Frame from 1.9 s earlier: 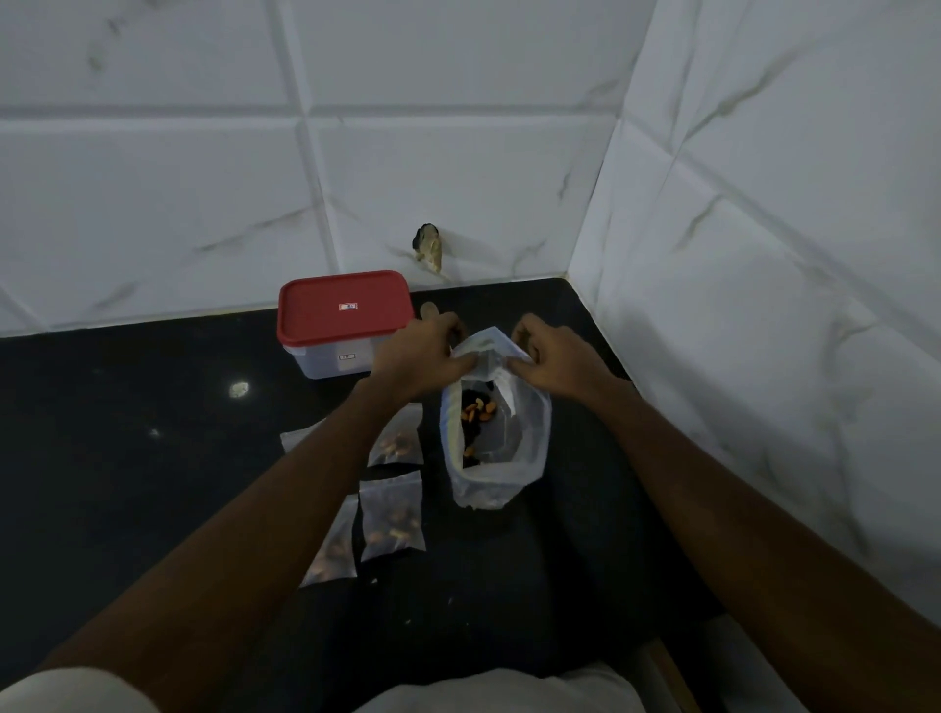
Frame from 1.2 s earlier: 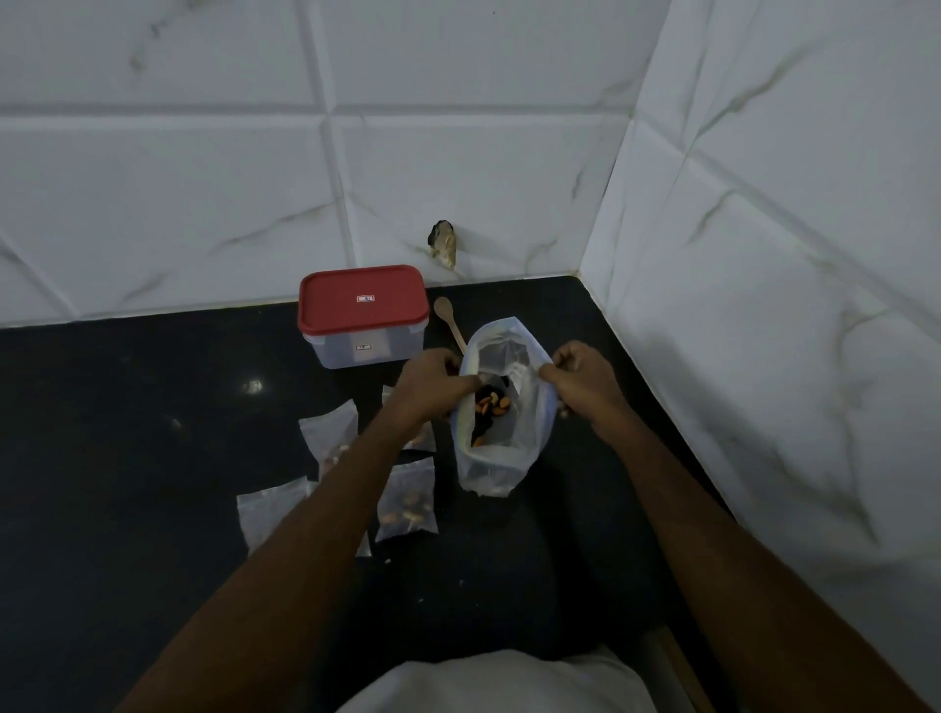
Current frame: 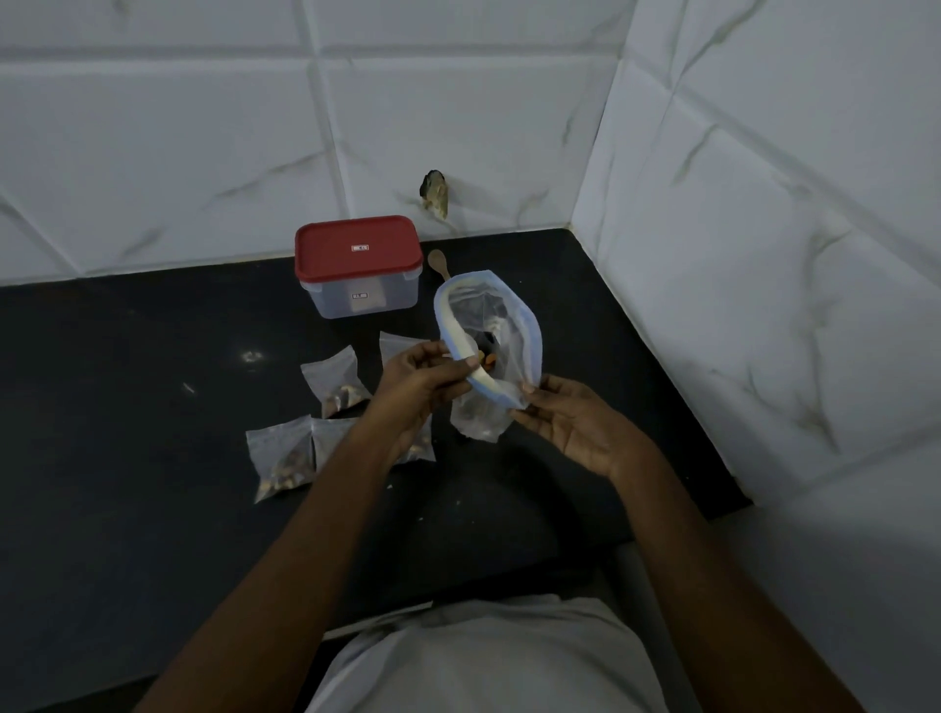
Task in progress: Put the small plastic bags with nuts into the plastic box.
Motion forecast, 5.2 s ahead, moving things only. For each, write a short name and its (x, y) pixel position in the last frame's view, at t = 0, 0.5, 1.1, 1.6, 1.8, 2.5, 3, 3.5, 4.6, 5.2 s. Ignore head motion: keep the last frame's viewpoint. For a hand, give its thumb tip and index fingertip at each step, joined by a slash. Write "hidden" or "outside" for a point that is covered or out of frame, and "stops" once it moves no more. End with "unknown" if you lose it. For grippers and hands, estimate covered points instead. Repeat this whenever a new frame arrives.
large clear zip bag with blue seal: (488, 353) (497, 366) (496, 374) (497, 379) (499, 374) (520, 389) (519, 388) (510, 385) (493, 346) (491, 338)
left hand: (473, 366)/(462, 352) (485, 368)/(456, 358) (470, 373)/(447, 340) (466, 307)/(468, 324) (463, 293)/(465, 318) (481, 305)/(476, 328) (482, 315)/(481, 329) (477, 319)/(477, 320) (461, 316)/(454, 307) (470, 365)/(461, 376)
right hand: (524, 386)/(511, 381) (517, 367)/(516, 374) (535, 404)/(551, 383) (501, 303)/(501, 333) (504, 298)/(509, 325) (499, 299)/(505, 328) (503, 310)/(502, 317) (516, 330)/(515, 319) (522, 308)/(536, 310) (516, 367)/(522, 374)

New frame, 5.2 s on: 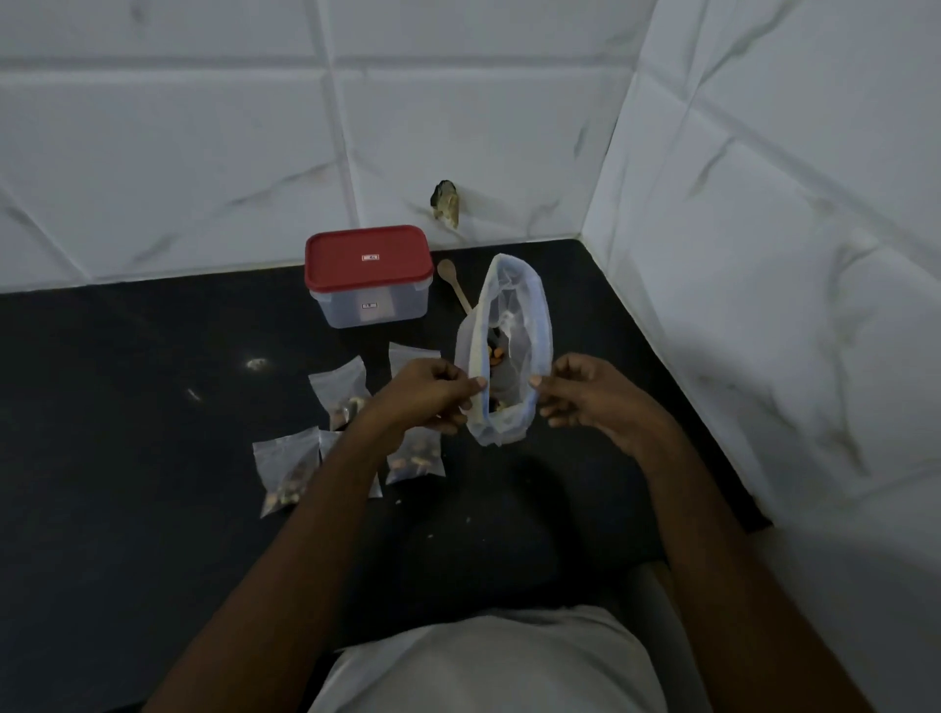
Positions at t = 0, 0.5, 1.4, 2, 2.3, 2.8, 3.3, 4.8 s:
large clear zip bag with blue seal: (504, 350) (520, 344) (504, 368) (495, 369) (506, 368) (511, 367) (510, 352) (507, 344)
left hand: (483, 377)/(472, 388) (505, 347)/(491, 349) (484, 349)/(451, 318) (469, 282)/(465, 303) (481, 279)/(480, 309) (478, 308)/(481, 294) (486, 278)/(475, 258) (462, 297)/(466, 320)
right hand: (530, 380)/(536, 387) (548, 348)/(550, 354) (550, 356)/(563, 327) (539, 283)/(536, 301) (515, 284)/(510, 307) (537, 311)/(538, 300) (534, 290)/(544, 284) (553, 348)/(548, 351)

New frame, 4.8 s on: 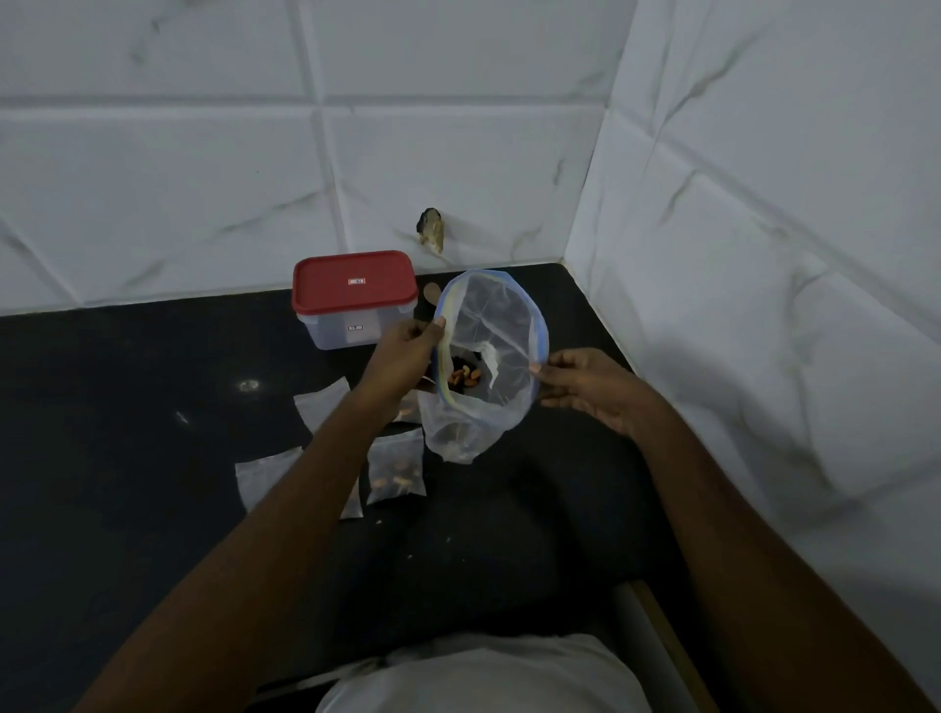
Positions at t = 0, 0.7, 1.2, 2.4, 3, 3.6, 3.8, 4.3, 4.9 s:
large clear zip bag with blue seal: (485, 365) (487, 361) (479, 364) (467, 396) (471, 387) (476, 362) (477, 361) (471, 352) (480, 348)
left hand: (441, 319)/(446, 341) (473, 353)/(466, 347) (446, 327)/(436, 321) (456, 303)/(451, 317) (449, 303)/(456, 292) (456, 267)/(436, 276) (459, 324)/(448, 324) (447, 283)/(453, 294) (459, 306)/(447, 300)
right hand: (529, 368)/(526, 371) (528, 405)/(517, 385) (524, 339)/(518, 349) (486, 313)/(487, 318) (500, 326)/(501, 317) (496, 288)/(518, 291) (513, 311)/(527, 320) (495, 335)/(491, 333) (515, 336)/(527, 348)

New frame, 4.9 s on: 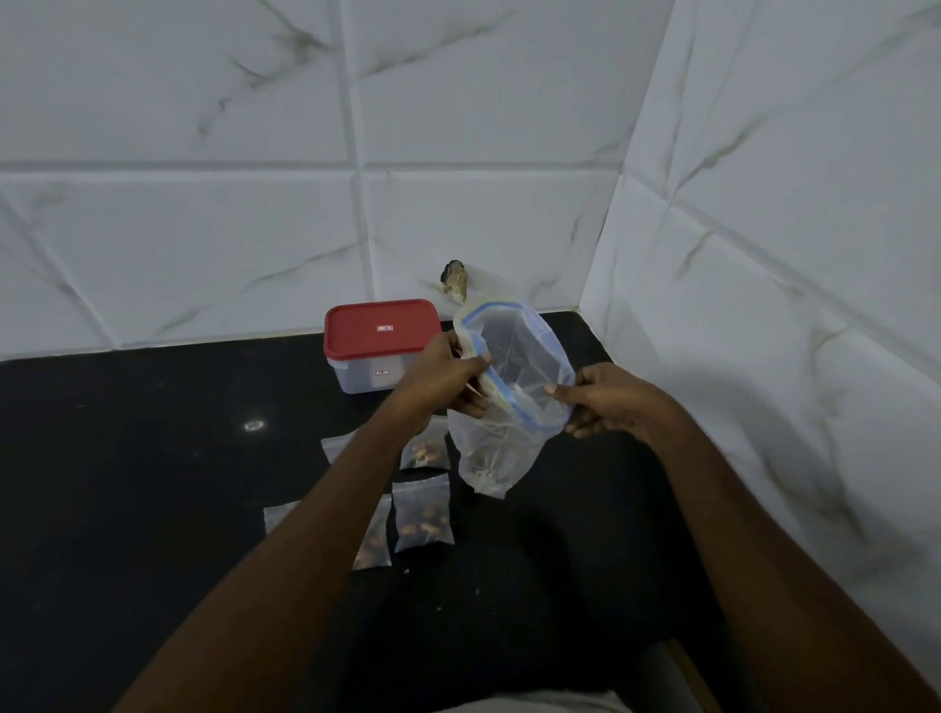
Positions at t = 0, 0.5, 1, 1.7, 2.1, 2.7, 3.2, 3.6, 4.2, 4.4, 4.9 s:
large clear zip bag with blue seal: (509, 397) (511, 393) (512, 397) (507, 407) (518, 410) (503, 418) (509, 421) (528, 412) (515, 388) stops
left hand: (490, 357)/(478, 351) (503, 379)/(490, 367) (502, 364)/(466, 346) (493, 341)/(463, 331) (475, 348)/(450, 346) (504, 331)/(500, 347) (496, 345)/(487, 337) (490, 300)/(488, 300) (511, 312)/(488, 293) (501, 343)/(485, 342) (492, 357)/(487, 359)
right hand: (543, 386)/(553, 397) (550, 387)/(550, 379) (555, 380)/(563, 366) (547, 366)/(568, 361) (568, 366)/(573, 357) (525, 326)/(517, 350) (537, 350)/(551, 356) (540, 316)/(547, 318) (532, 314)/(550, 308) (553, 354)/(559, 352) (544, 383)/(552, 382)

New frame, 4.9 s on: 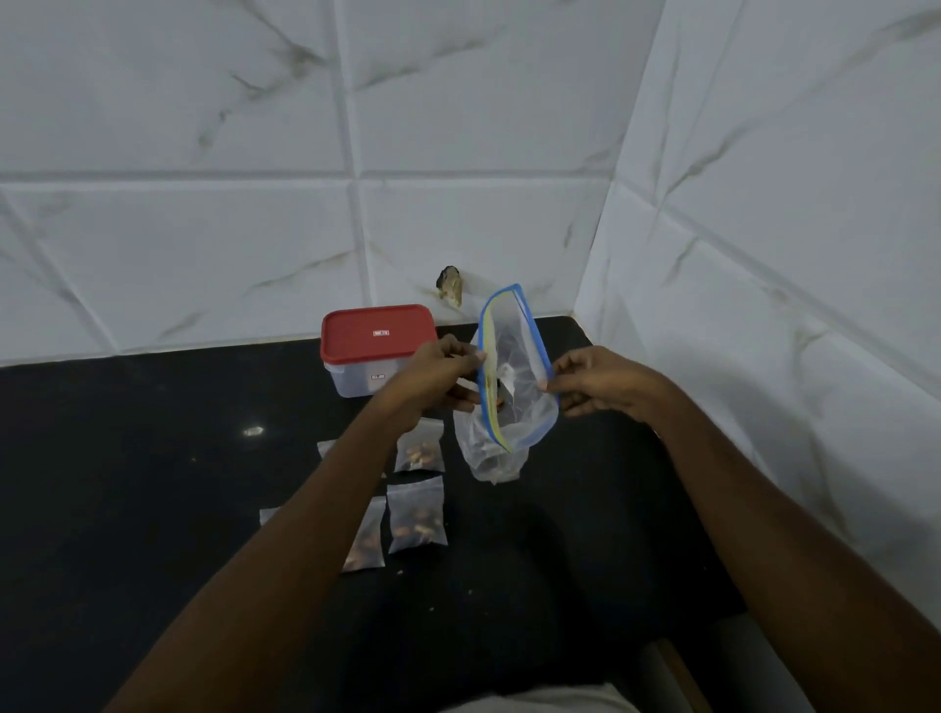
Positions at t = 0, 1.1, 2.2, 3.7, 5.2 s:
large clear zip bag with blue seal: (506, 388) (498, 369) (486, 404) (528, 397) (550, 383)
left hand: (485, 359)/(480, 361) (503, 332)/(475, 316) (495, 322)/(476, 338) (491, 301)/(478, 312) (464, 426)/(464, 422)
right hand: (536, 384)/(544, 383) (533, 339)/(534, 330) (526, 354)/(535, 359) (503, 348)/(516, 319) (526, 300)/(527, 299)

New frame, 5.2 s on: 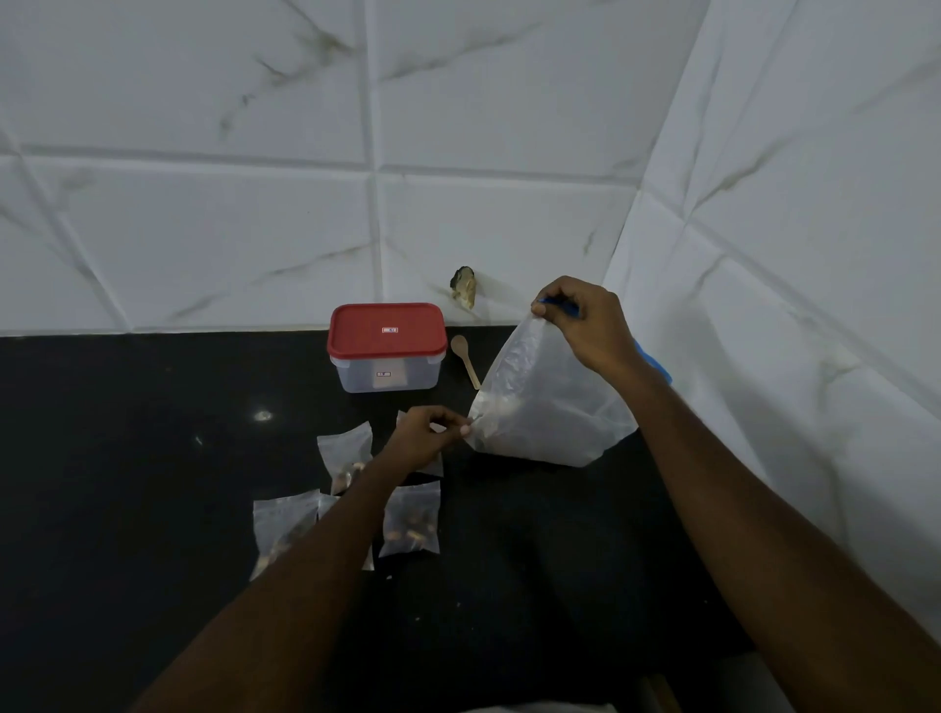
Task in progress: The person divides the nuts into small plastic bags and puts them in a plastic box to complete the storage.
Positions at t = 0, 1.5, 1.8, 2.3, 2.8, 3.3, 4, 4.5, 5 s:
large clear zip bag with blue seal: (556, 394) (543, 373) (545, 374) (541, 376) (544, 369) (550, 373) (549, 374) (544, 380) (540, 380)
left hand: (465, 430)/(466, 425) (459, 424)/(460, 413) (451, 420)/(451, 416) (458, 417)/(452, 409) (451, 400)/(440, 380) (453, 410)/(454, 407) (467, 403)/(466, 392) (476, 393)/(473, 383) (449, 398)/(453, 396)
right hand: (537, 306)/(538, 306) (537, 279)/(539, 283) (550, 275)/(552, 281) (537, 276)/(544, 279) (538, 279)/(539, 283) (552, 272)/(554, 274) (546, 270)/(548, 273) (528, 281)/(532, 283) (533, 303)/(540, 295)

